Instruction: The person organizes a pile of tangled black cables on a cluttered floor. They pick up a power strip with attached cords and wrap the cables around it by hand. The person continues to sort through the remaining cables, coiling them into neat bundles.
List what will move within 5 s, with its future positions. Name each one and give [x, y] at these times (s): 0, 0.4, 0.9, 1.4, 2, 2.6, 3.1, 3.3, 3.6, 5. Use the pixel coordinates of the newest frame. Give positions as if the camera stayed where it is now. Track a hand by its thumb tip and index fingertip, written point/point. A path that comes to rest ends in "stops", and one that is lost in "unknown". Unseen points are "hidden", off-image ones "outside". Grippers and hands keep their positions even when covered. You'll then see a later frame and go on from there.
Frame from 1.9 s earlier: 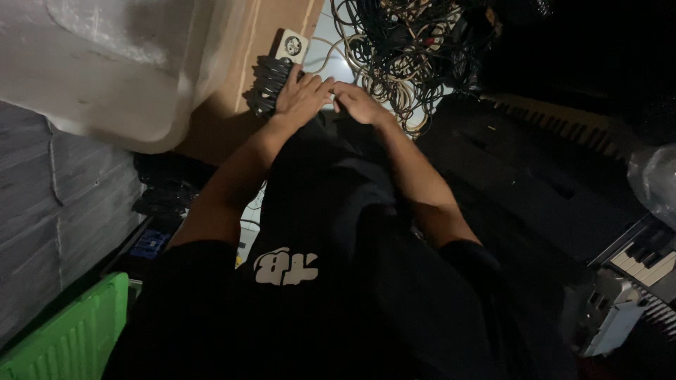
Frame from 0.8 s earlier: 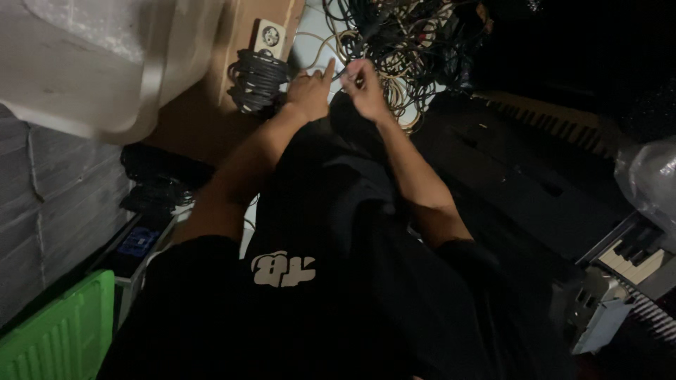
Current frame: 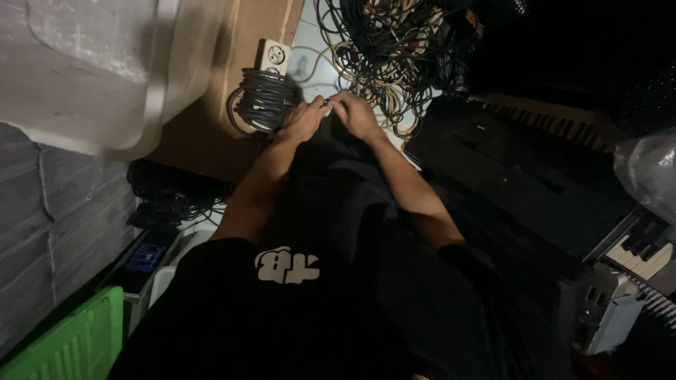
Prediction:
white power strip wrapped in dark cord: [267, 89] [267, 89] [267, 89] [267, 89] [267, 89] [267, 89] [267, 89] [267, 89] [267, 89] [189, 48]
loose dark cable: [325, 101] [356, 92] [345, 105] [348, 116] [354, 116] [340, 105] [339, 111] [351, 68] [303, 79] [290, 83]
left hand: [327, 109]/[320, 102] [316, 99]/[310, 94] [294, 111]/[284, 106] [330, 126]/[331, 122] [349, 115]/[335, 114] [312, 110]/[291, 112] [312, 105]/[297, 102] [337, 107]/[330, 94] [331, 97]/[331, 83] [286, 95]/[245, 79]
right hand: [333, 103]/[334, 100] [398, 89]/[395, 89] [398, 101]/[395, 102] [368, 113]/[366, 120] [356, 98]/[352, 92] [388, 101]/[386, 106] [389, 101]/[390, 100] [378, 58]/[375, 45] [290, 87]/[286, 62] [294, 103]/[280, 78]

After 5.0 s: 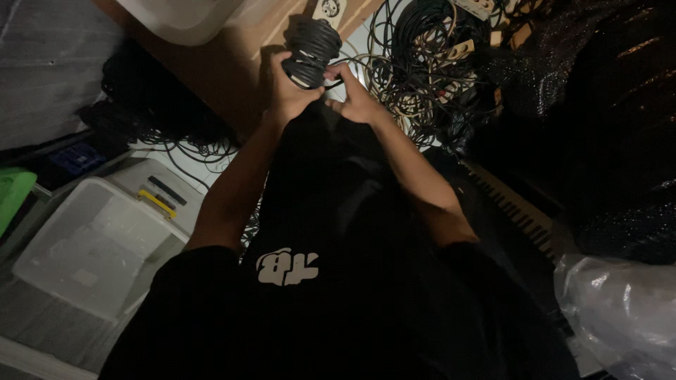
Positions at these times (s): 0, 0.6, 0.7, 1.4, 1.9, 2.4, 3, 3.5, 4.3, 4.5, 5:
white power strip wrapped in dark cord: [314, 44] [344, 83] [350, 82] [389, 90] [400, 102] [408, 103] [387, 146] [350, 146] [364, 130] [364, 133] [400, 120]
left hand: [322, 89]/[290, 54] [326, 127]/[311, 83] [334, 126]/[319, 80] [366, 133]/[357, 55] [366, 136]/[375, 62] [373, 133]/[392, 64] [329, 158]/[380, 107] [310, 161]/[352, 122] [323, 148]/[340, 96] [314, 150]/[348, 105] [349, 116]/[396, 97]
right hand: [328, 102]/[327, 73] [367, 57]/[392, 24] [362, 60]/[398, 23] [386, 85]/[436, 51] [379, 122]/[459, 58] [379, 114]/[462, 62] [379, 118]/[379, 111] [376, 136]/[372, 127] [364, 136]/[373, 112] [367, 136]/[374, 117] [393, 126]/[413, 93]

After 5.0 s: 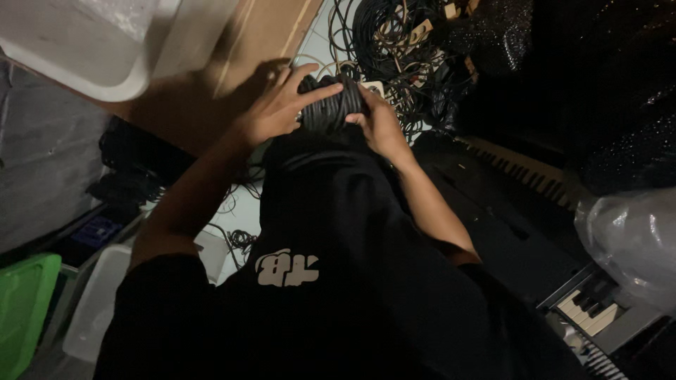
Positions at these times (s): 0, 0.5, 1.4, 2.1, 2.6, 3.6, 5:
white power strip wrapped in dark cord: [334, 103] [348, 75] [319, 98] [317, 99] [318, 82] [320, 48] [338, 133]
left hand: [304, 120]/[338, 89] [323, 102]/[331, 72] [297, 131]/[306, 83] [287, 143]/[299, 94] [287, 110]/[298, 70] [291, 102]/[274, 62] [296, 136]/[333, 111]
right hand: [347, 118]/[357, 83] [368, 91]/[395, 78] [337, 122]/[334, 107] [365, 105]/[363, 108] [336, 98]/[345, 97] [360, 76]/[358, 75] [362, 93]/[381, 91]

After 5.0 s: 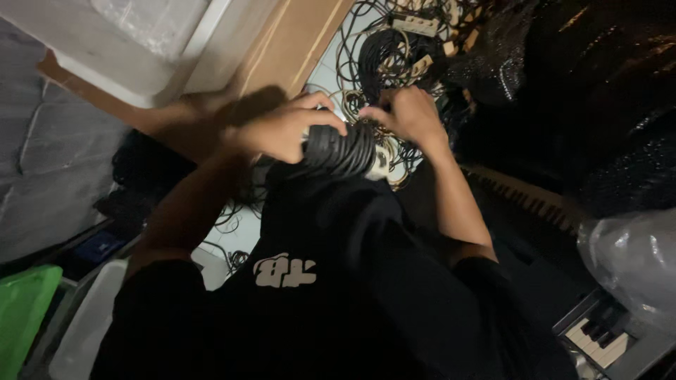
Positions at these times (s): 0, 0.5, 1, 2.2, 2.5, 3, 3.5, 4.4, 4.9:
white power strip wrapped in dark cord: [344, 151] [346, 83] [335, 78] [300, 56] [339, 101] [336, 129] [362, 100] [351, 118] [356, 93]
loose dark cable: hidden [382, 104] [366, 132] [360, 105] [365, 112] [377, 125] [385, 137] [390, 130] [359, 147]
left hand: [304, 153]/[340, 130] [318, 110]/[310, 78] [311, 127]/[297, 87] [286, 120]/[284, 73] [305, 141]/[301, 91] [302, 144]/[311, 118] [319, 132]/[318, 110] [301, 147]/[316, 123] [320, 130]/[305, 104]
right hand: [367, 115]/[384, 113] [380, 117]/[378, 114] [366, 135]/[356, 129] [361, 127]/[352, 128] [367, 125]/[367, 139] [373, 135]/[373, 122] [380, 146]/[388, 135] [389, 135]/[411, 106] [362, 172]/[359, 148]

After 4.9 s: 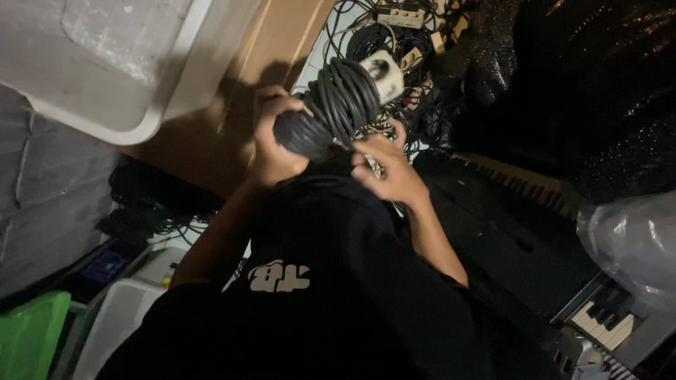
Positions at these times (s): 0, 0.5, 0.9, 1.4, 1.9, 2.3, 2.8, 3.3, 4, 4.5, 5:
white power strip wrapped in dark cord: [338, 103] [321, 78] [261, 86] [267, 112] [241, 104] stops
loose dark cable: [355, 148] [343, 132] [298, 113] [302, 133] [310, 141] [317, 147] [348, 159] [313, 140] [306, 123] [296, 96] [300, 83]
left hand: [314, 132]/[297, 107] [291, 103]/[274, 86] [276, 110]/[248, 98] [269, 144]/[243, 113] [326, 157]/[326, 118] [302, 150]/[293, 139] [279, 138]/[271, 129] [281, 140]/[271, 127] [273, 143]/[273, 127] [296, 95]/[294, 77] [314, 113]/[314, 99]
right hand: [359, 173]/[355, 149] [342, 138]/[330, 135] [303, 117]/[297, 116] [312, 138]/[308, 134] [313, 150]/[310, 133] [329, 153]/[334, 146] [415, 181]/[417, 179] [342, 153]/[341, 150] [321, 141]/[319, 139] [311, 148]/[313, 149] [310, 128]/[308, 132]

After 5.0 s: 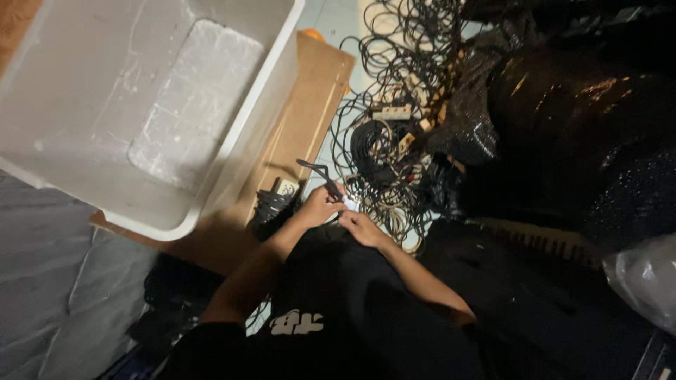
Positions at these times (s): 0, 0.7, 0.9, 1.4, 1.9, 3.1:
loose dark cable: [330, 184] [342, 214] [346, 201] [302, 166] [342, 190] [338, 173]
left hand: [345, 206]/[344, 194] [314, 213]/[316, 208] [274, 201]/[279, 199] [272, 212]/[272, 194] [336, 203]/[344, 187] [347, 188]/[348, 191]
right hand: [341, 220]/[340, 224] [373, 216]/[379, 223] [420, 210]/[418, 212] [396, 216]/[391, 210] [354, 224]/[346, 209] [359, 202]/[358, 214]

